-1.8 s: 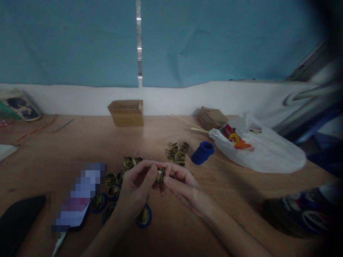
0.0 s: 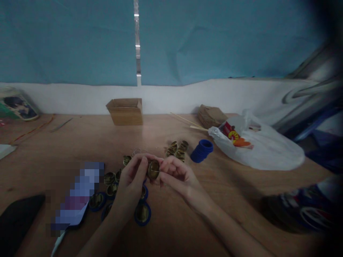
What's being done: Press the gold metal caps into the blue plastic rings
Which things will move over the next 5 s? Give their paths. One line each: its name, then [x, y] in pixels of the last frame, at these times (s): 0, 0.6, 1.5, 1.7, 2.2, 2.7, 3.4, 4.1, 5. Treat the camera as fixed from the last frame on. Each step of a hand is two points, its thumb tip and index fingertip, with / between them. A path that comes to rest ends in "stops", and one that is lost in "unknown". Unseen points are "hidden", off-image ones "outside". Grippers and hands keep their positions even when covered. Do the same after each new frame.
gold metal cap: [153, 170] [153, 165] [153, 166] [154, 169] [158, 175] [162, 178] [155, 196] [160, 173] [152, 170]
blue plastic ring: [206, 146] [206, 146] [206, 146] [206, 146] [206, 146] [206, 146] [206, 146] [208, 146] [166, 166]
left hand: [148, 158]/[157, 159] [147, 157]/[151, 161] [147, 158]/[152, 161] [152, 159]/[155, 162] [165, 176]/[160, 168] [164, 181]/[165, 177] [163, 217]/[159, 192] [165, 179]/[163, 168] [160, 176]/[159, 165]
right hand: [160, 175]/[162, 172] [158, 186]/[153, 178] [156, 186]/[153, 173] [165, 180]/[162, 170] [173, 168]/[169, 165] [169, 170]/[166, 172] [179, 159]/[175, 158] [204, 141]/[207, 136] [164, 170]/[165, 156]

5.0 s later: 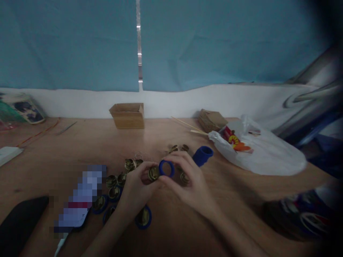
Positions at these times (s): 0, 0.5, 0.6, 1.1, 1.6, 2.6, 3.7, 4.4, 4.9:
gold metal cap: [153, 173] [163, 170] [163, 171] [163, 169] [163, 171] [162, 171] [163, 172] [165, 176] [167, 177]
blue plastic ring: [166, 169] [162, 170] [163, 171] [162, 168] [162, 170] [160, 170] [161, 171] [165, 175] [167, 177]
left hand: [161, 179]/[160, 168] [161, 182]/[159, 154] [159, 176]/[158, 154] [160, 172]/[158, 155] [159, 170]/[158, 154] [159, 171]/[159, 156] [161, 171]/[156, 158] [162, 174]/[161, 159] [164, 175]/[162, 160]
right hand: [165, 173]/[166, 160] [158, 178]/[157, 163] [158, 179]/[157, 163] [160, 178]/[157, 156] [165, 178]/[159, 156] [167, 170]/[163, 163] [167, 172]/[163, 165] [168, 169]/[164, 169] [169, 168]/[166, 169]

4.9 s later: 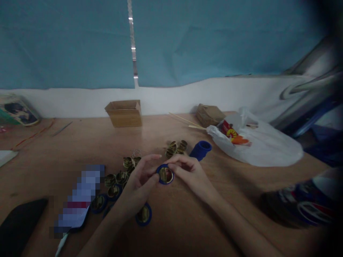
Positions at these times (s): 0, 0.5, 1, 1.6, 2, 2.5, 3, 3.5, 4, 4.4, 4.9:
gold metal cap: [166, 174] [158, 164] [159, 166] [157, 165] [163, 171] [157, 164] [159, 164] [158, 163] [157, 162] [155, 163] [155, 166]
blue plastic ring: [165, 174] [158, 164] [158, 164] [157, 163] [164, 168] [157, 160] [159, 164] [159, 165] [157, 162] [156, 163] [156, 170]
left hand: [163, 172]/[160, 157] [157, 167]/[152, 152] [161, 169]/[155, 152] [153, 163]/[157, 154] [159, 166]/[164, 161] [154, 161]/[156, 158] [155, 162]/[156, 154] [154, 161]/[156, 153] [153, 163]/[154, 151] [150, 162]/[154, 153] [161, 173]/[158, 157]
right hand: [167, 165]/[165, 166] [167, 163]/[166, 157] [165, 169]/[163, 159] [165, 169]/[159, 158] [174, 167]/[163, 163] [179, 158]/[174, 155] [187, 157]/[182, 154] [183, 157]/[178, 155] [183, 154]/[179, 153] [177, 158]/[173, 157] [178, 158]/[173, 158]

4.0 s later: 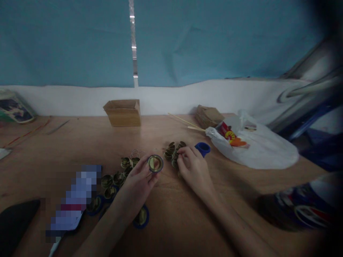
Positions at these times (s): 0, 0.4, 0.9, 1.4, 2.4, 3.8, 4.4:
gold metal cap: [155, 163] [154, 164] [153, 167] [158, 185] hidden hidden hidden
blue plastic ring: [155, 163] [154, 164] [154, 171] [159, 186] hidden hidden hidden
gold metal cap: hidden hidden hidden [184, 175] [185, 173] [172, 184] [171, 178]
blue plastic ring: [203, 148] [203, 148] [203, 148] [204, 148] [185, 172] [171, 182] [171, 177]
left hand: [151, 164]/[152, 152] [148, 163]/[152, 154] [159, 175]/[156, 158] [159, 189]/[163, 183] [155, 181]/[154, 179] [166, 184]/[170, 186] [163, 181]/[169, 180]
right hand: [182, 155]/[177, 154] [176, 159]/[171, 158] [177, 159]/[171, 159] [200, 144]/[204, 136] [186, 177]/[182, 167] [172, 190]/[168, 177] [176, 184]/[171, 172]

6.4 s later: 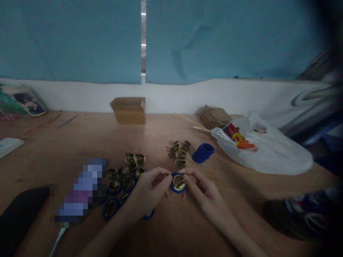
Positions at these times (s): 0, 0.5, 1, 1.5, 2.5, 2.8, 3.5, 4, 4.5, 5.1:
gold metal cap: [178, 183] [173, 179] [173, 180] [171, 174] [136, 162] [144, 172] [141, 173] stops
blue plastic ring: [178, 183] [173, 180] [173, 180] [171, 176] [136, 163] [144, 174] [141, 175] stops
left hand: [173, 176]/[176, 180] [170, 171]/[175, 175] [171, 174]/[175, 178] [175, 182]/[176, 172] [143, 169]/[137, 156] [149, 178]/[144, 164] [147, 179]/[141, 166] stops
right hand: [182, 176]/[177, 176] [181, 180]/[178, 169] [181, 181]/[177, 171] [181, 180]/[176, 176] [169, 171]/[167, 166] [155, 157]/[155, 150] [153, 155]/[153, 152] stops

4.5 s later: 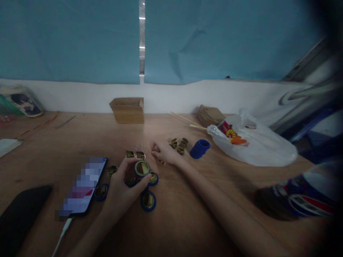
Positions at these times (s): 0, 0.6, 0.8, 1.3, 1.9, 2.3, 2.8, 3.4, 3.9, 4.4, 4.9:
gold metal cap: [142, 168] [142, 168] [141, 168] [140, 167] [142, 177] [140, 174] [141, 179] [144, 178] [147, 176] [152, 180] [154, 183]
blue plastic ring: [142, 170] [142, 169] [141, 169] [140, 168] [142, 178] [140, 177] [141, 181] [144, 180] [147, 178] [151, 180] [152, 182]
thin metal pin: hidden hidden hidden hidden [155, 153] [155, 164] [156, 163] [153, 170] [159, 165] [157, 170] [157, 174]
left hand: [149, 173]/[143, 163] [148, 173]/[141, 161] [148, 172]/[141, 161] [147, 172]/[140, 161] [147, 186]/[148, 168] [143, 182]/[148, 166] [144, 189]/[150, 172] [147, 189]/[149, 174] [153, 188]/[150, 172] [156, 192]/[155, 174] [159, 194]/[158, 177]
right hand: [153, 153]/[153, 151] [153, 151]/[153, 150] [154, 151]/[153, 149] [150, 147]/[151, 148] [154, 156]/[156, 159] [157, 163]/[154, 166] [158, 162]/[155, 164] [158, 173]/[149, 174] [159, 166]/[162, 173] [160, 171]/[162, 179] [157, 176]/[159, 183]

